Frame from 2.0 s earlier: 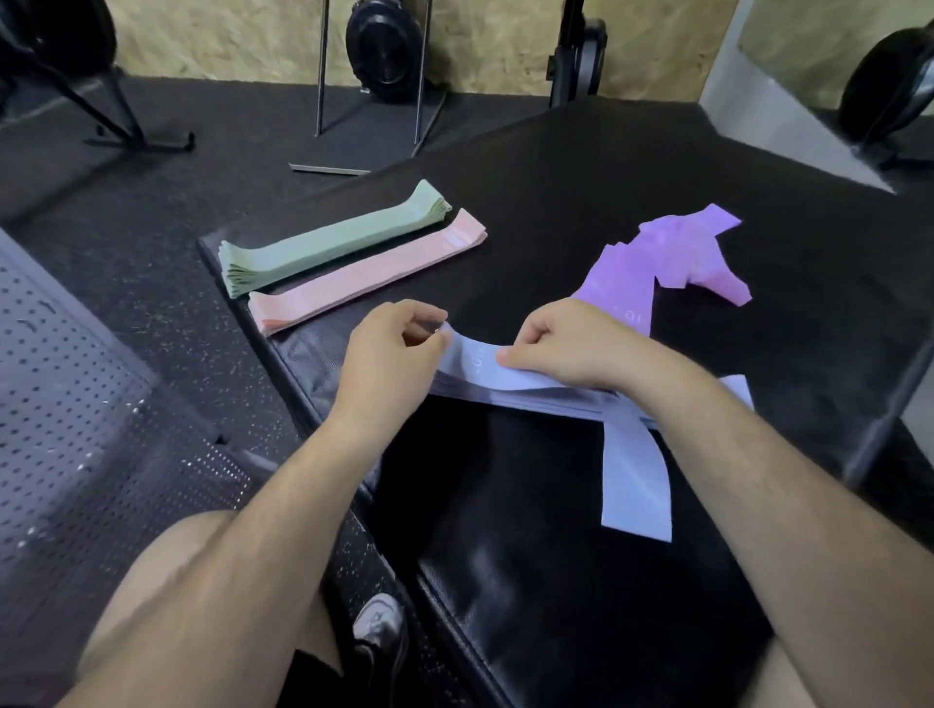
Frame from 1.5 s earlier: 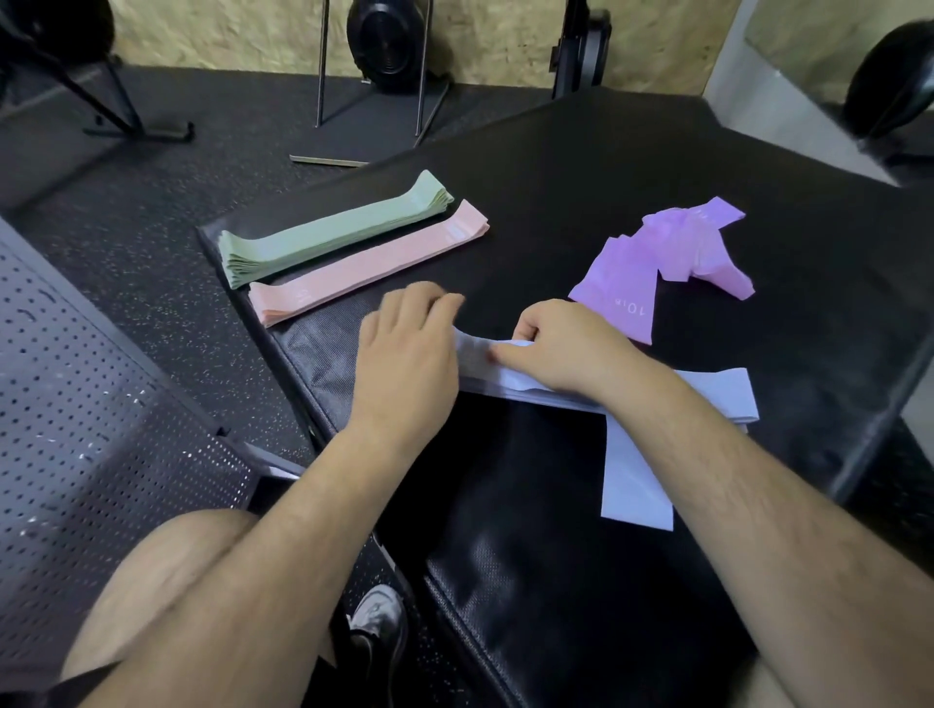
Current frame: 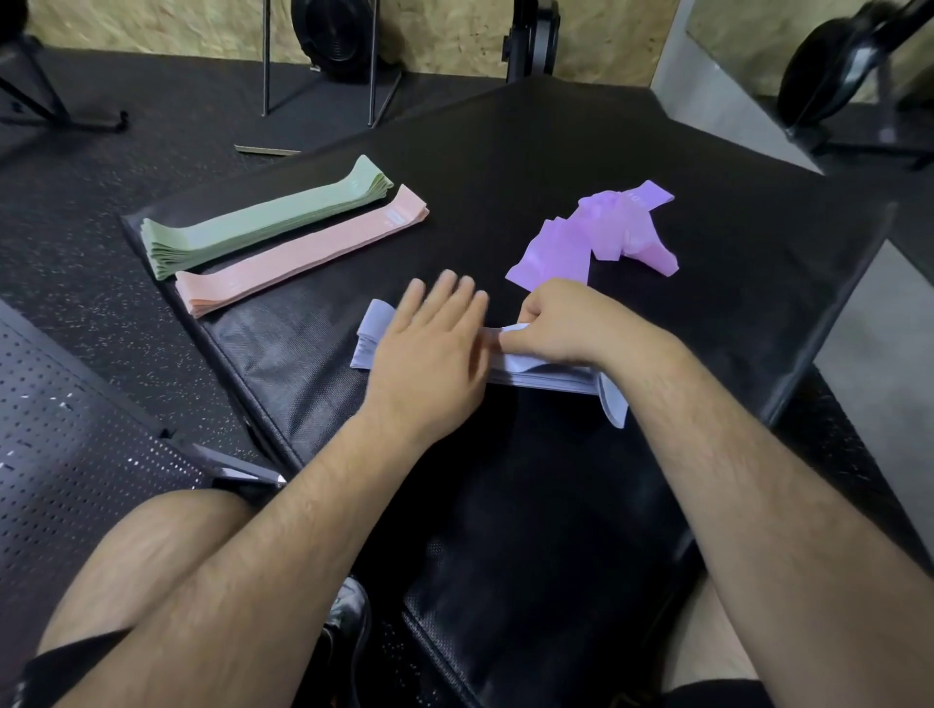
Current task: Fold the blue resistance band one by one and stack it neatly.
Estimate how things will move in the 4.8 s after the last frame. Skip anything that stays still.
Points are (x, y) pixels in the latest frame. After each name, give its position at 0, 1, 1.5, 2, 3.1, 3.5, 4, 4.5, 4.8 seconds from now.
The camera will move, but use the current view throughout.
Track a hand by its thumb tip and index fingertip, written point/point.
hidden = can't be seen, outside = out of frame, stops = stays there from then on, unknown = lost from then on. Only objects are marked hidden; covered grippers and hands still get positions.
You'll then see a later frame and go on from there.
blue resistance band: (511, 353) (527, 342) (497, 344) (498, 347) (452, 343) hidden hidden hidden hidden
stack of blue resistance bands: (499, 377) (499, 377) (499, 377) (499, 377) (499, 377) (522, 365) (523, 360) (529, 382) (527, 388)
left hand: (474, 336)/(468, 300) (511, 344)/(491, 305) (578, 360)/(571, 320) (584, 364)/(575, 316) (548, 353)/(553, 308) (505, 338)/(508, 335) (495, 348)/(491, 329) (510, 378)/(505, 327) (465, 381)/(448, 350)
right hand: (503, 336)/(533, 348) (574, 338)/(607, 336) (585, 353)/(605, 353) (640, 338)/(638, 328) (635, 338)/(624, 305) (546, 358)/(534, 336) (544, 360)/(550, 334) (572, 409)/(568, 353) (593, 396)/(589, 347)

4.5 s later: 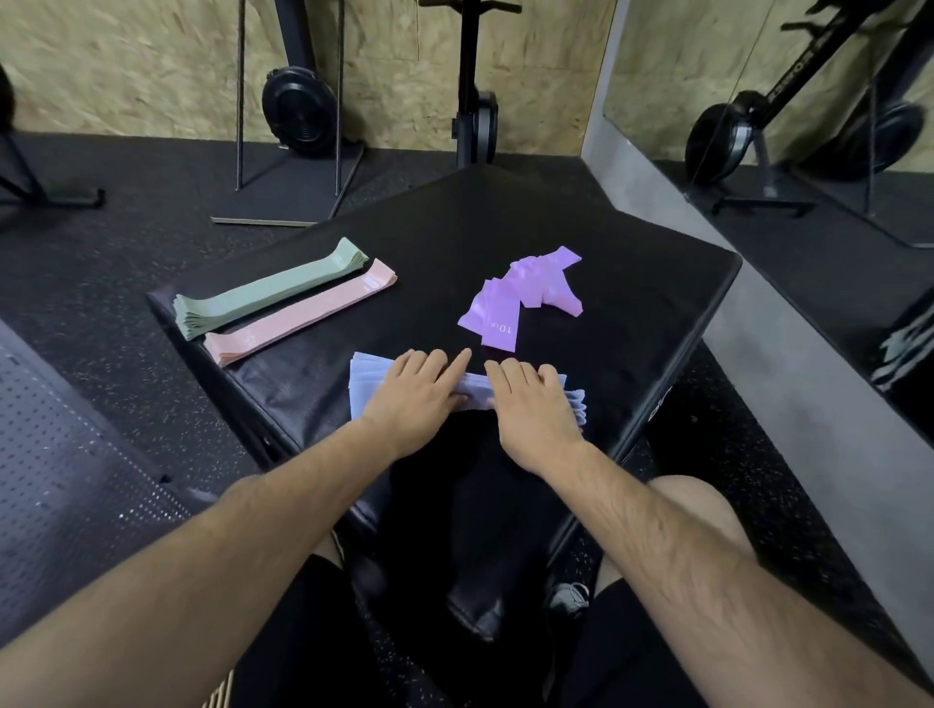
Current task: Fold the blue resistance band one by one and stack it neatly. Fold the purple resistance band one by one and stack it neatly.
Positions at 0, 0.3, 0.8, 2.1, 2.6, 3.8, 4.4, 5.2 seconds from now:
stack of blue resistance bands: (471, 390) (470, 395) (480, 393) (316, 321) (322, 320) (352, 332) stops
purple resistance band: (499, 309) (499, 309) (499, 309) (499, 309) (499, 309) (499, 309) (488, 319) (464, 338)
left hand: (461, 392)/(456, 357) (430, 396)/(417, 376) (403, 392)/(392, 381) (269, 358)/(257, 349) (274, 353)/(264, 334) (480, 348)/(486, 337) (468, 336)/(467, 338) (384, 159)/(410, 139)
right hand: (507, 411)/(501, 373) (519, 400)/(515, 367) (547, 395)/(548, 389) (413, 294)/(414, 263) (416, 294)/(410, 285) (505, 359)/(503, 347) (478, 392)/(460, 363) (395, 191)/(415, 228)

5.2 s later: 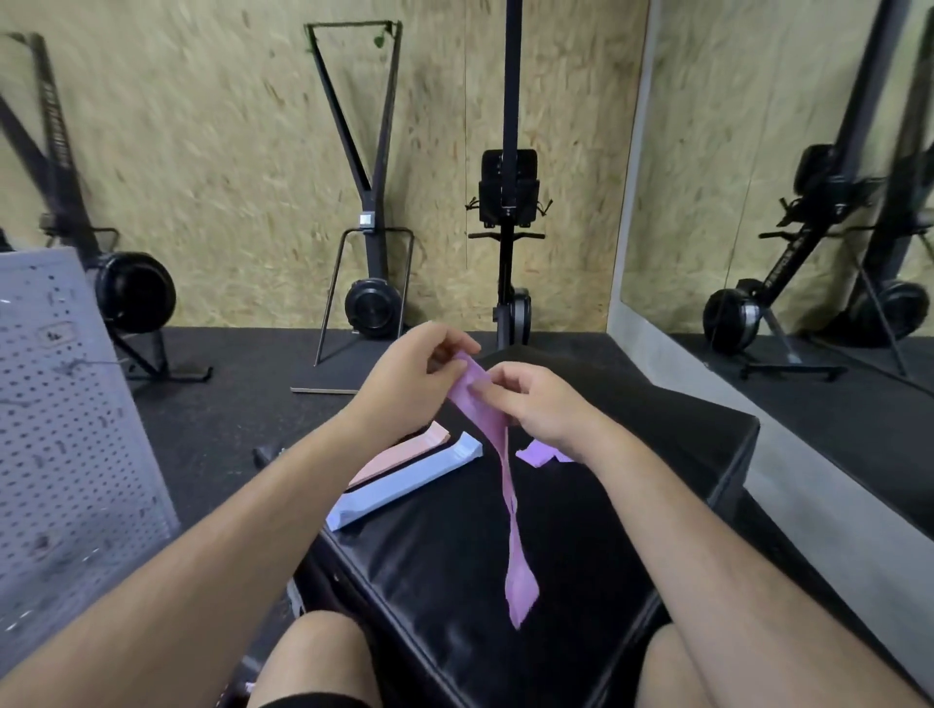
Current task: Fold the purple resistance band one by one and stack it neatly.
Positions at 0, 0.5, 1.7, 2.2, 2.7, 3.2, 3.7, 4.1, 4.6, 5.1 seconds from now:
purple resistance band: (506, 474) (536, 462) (487, 538) (506, 538) (498, 538) (509, 541) stops
purple resistance band: (552, 440) (552, 440) (552, 440) (552, 440) (552, 440) (552, 440) (552, 440) (552, 440) (550, 450) (525, 434)
left hand: (458, 362)/(473, 352) (433, 412)/(445, 406) (526, 529)/(520, 502) (529, 534)/(521, 503) (575, 531)/(571, 507) (579, 536)/(573, 510) (567, 502)/(568, 504) (528, 474)/(532, 467) (530, 454)/(533, 461) (513, 406)/(517, 411)
right hand: (465, 380)/(475, 400) (504, 440)/(519, 456) (525, 527)/(547, 531) (577, 538)/(588, 540) (580, 538)/(594, 541) (600, 539)/(595, 533) (580, 501)/(566, 493) (567, 477)/(558, 463) (562, 467)/(555, 453) (542, 439)/(537, 429)

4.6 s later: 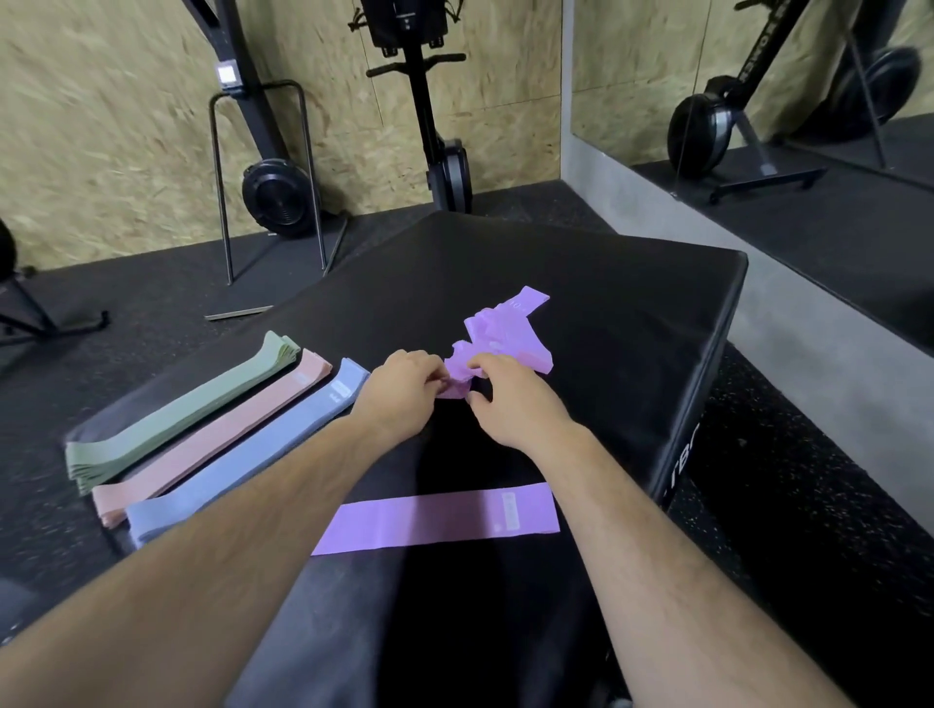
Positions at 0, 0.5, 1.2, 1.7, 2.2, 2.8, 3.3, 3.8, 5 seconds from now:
purple resistance band: (464, 365) (405, 361) (378, 309) (301, 288) (302, 527) (279, 614) (368, 572) (400, 522) (417, 516)
left hand: (435, 377)/(442, 385) (365, 323)/(376, 329) (187, 80)/(178, 0) outside outside/(39, 206) outside (208, 502)/(199, 528) (238, 518)/(238, 525) (310, 514)/(320, 478)
right hand: (478, 390)/(468, 370) (424, 369)/(416, 352) (236, 106)/(346, 221) (101, 13)/(218, 197) (27, 361)/(141, 317) (47, 469)/(61, 455) (239, 558)/(287, 555) (337, 518)/(371, 533) (360, 505)/(392, 506)

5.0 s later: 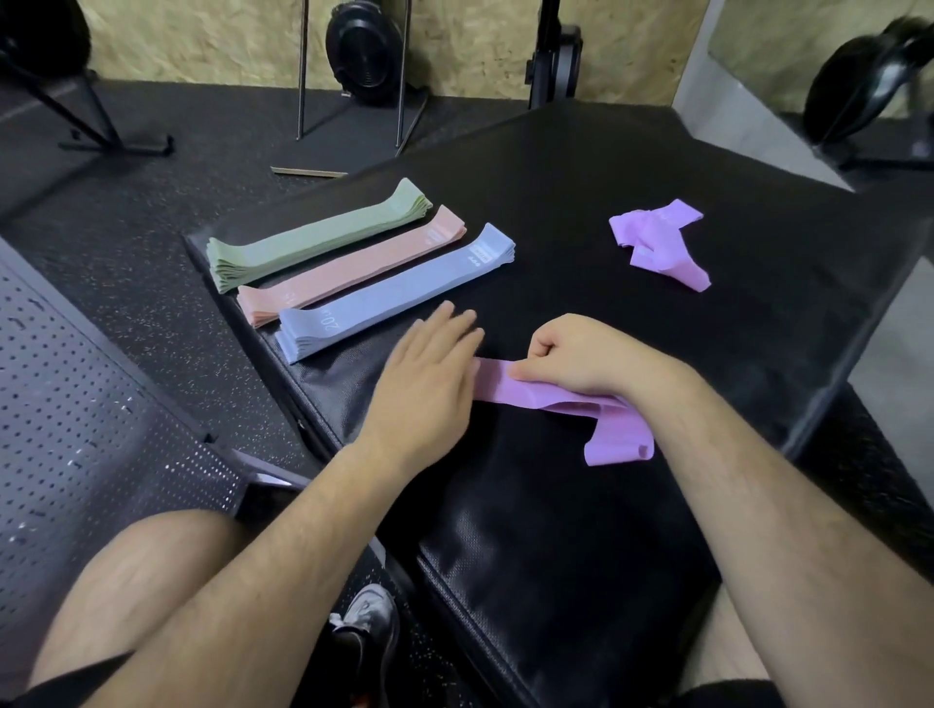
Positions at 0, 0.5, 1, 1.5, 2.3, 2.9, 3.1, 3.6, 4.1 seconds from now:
purple resistance band: (555, 394) (551, 386) (547, 385) (557, 388) (535, 385) (531, 384) (530, 385) (542, 391) (542, 391)
left hand: (466, 362)/(473, 333) (497, 372)/(491, 331) (499, 370)/(492, 329) (567, 377)/(564, 335) (611, 384)/(611, 339) (638, 399)/(651, 356) (641, 403)/(653, 365) (649, 392)/(659, 362) (692, 313)/(695, 301)
right hand: (511, 368)/(543, 376) (535, 368)/(563, 380) (578, 382)/(625, 390) (576, 381)/(616, 392) (634, 395)/(658, 399) (695, 411)/(688, 388) (696, 415)/(696, 386) (706, 396)/(690, 397) (724, 315)/(699, 296)

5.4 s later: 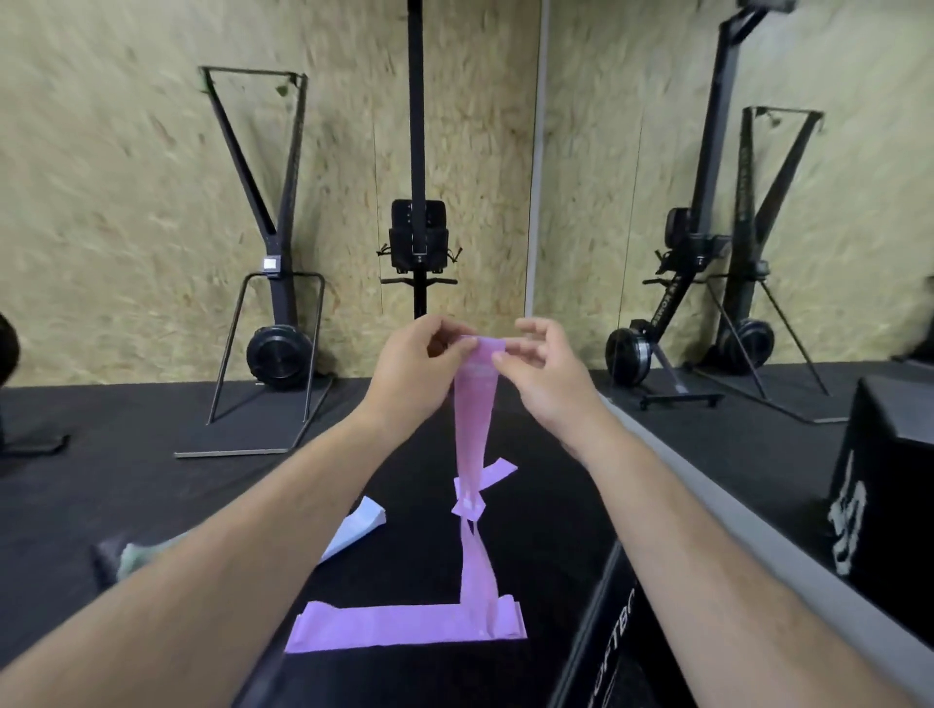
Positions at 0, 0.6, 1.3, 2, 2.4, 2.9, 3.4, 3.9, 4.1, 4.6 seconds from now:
purple resistance band: (471, 467) (417, 502) (430, 643) (415, 625) (405, 639) (407, 636) (414, 638) (426, 623) (417, 616) (411, 620)
left hand: (468, 342)/(473, 338) (432, 354)/(431, 353) (391, 551)/(389, 561) (326, 578)/(314, 588) (317, 597)/(305, 601) (310, 606)/(298, 606) (343, 614)/(343, 581) (355, 614)/(346, 577) stops
right hand: (497, 352)/(507, 328) (425, 368)/(421, 366) (389, 588)/(391, 603) (356, 593)/(368, 602) (345, 607)/(363, 614) (356, 609)/(365, 612) (361, 605)/(369, 611) (367, 605)/(391, 607) (383, 600)/(407, 605) (410, 610)/(435, 610)

